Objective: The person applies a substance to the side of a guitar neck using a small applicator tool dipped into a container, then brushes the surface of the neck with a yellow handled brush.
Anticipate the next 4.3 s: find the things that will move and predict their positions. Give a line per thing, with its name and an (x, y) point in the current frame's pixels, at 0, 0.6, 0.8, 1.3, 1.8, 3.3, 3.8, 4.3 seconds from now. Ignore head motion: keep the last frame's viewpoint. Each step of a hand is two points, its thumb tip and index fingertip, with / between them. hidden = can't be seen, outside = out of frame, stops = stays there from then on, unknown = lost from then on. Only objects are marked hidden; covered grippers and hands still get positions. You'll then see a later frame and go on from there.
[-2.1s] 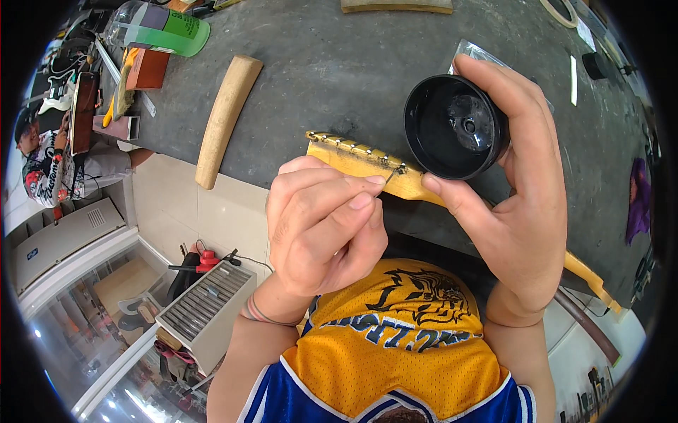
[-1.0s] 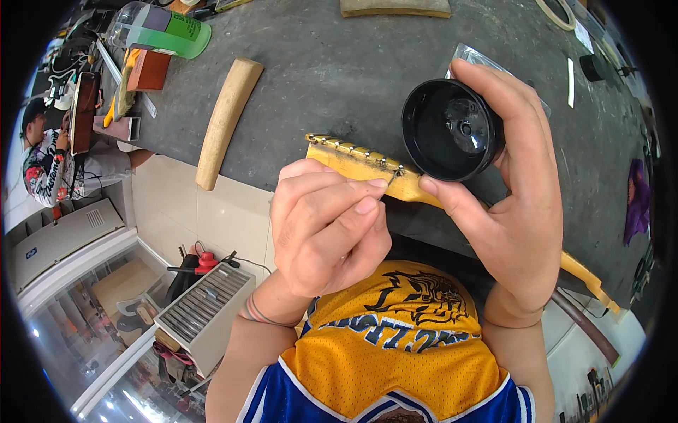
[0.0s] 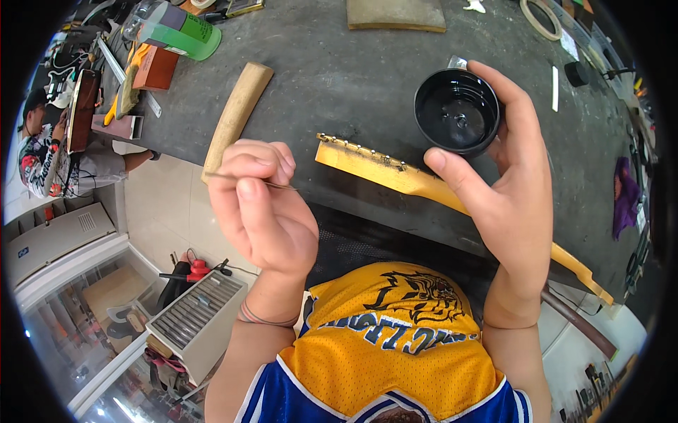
round black container: (458, 112) (435, 85) (423, 66) (388, 68) stops
thin metal applicator: (249, 180) (241, 132) (245, 104) (274, 88) (299, 76) stops
yellow brush with black-tipped handle: (124, 93) (124, 93) (124, 93) (124, 93) (124, 93) (346, 138) (123, 169) hidden
left hand: (241, 186)/(261, 173) (246, 136)/(266, 139) (255, 108)/(262, 96) (316, 59)/(316, 54) (105, 98)/(95, 111) (345, 159)/(321, 152) (178, 147)/(165, 142) (111, 129)/(82, 98)
right hand: (437, 147)/(468, 68) (417, 105)/(454, 46) (409, 84)/(440, 32) (420, 92)/(434, 16) (509, 231)/(527, 192) (506, 220)/(525, 211) (507, 221)/(526, 210) (509, 229)/(534, 190)

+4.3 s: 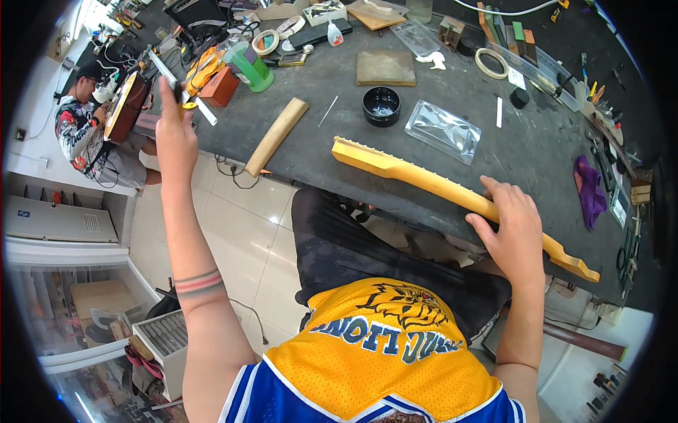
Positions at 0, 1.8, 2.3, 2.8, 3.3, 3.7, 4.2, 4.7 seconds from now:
yellow brush with black-tipped handle: hidden (200, 119) (288, 157) (266, 182) (276, 175) (337, 184) (256, 172) (200, 117)
left hand: (185, 113)/(175, 78) (203, 127)/(209, 113) (285, 170)/(268, 155) (269, 186)/(257, 173) (275, 182)/(261, 162) (333, 189)/(302, 166) (260, 169)/(231, 163) (200, 119)/(205, 106)
right hand: (475, 215)/(487, 179) (474, 230)/(491, 194) (475, 214)/(497, 199) (476, 213)/(498, 199) (473, 214)/(492, 200) (469, 216)/(486, 204) (469, 214)/(484, 197) (466, 214)/(480, 186)

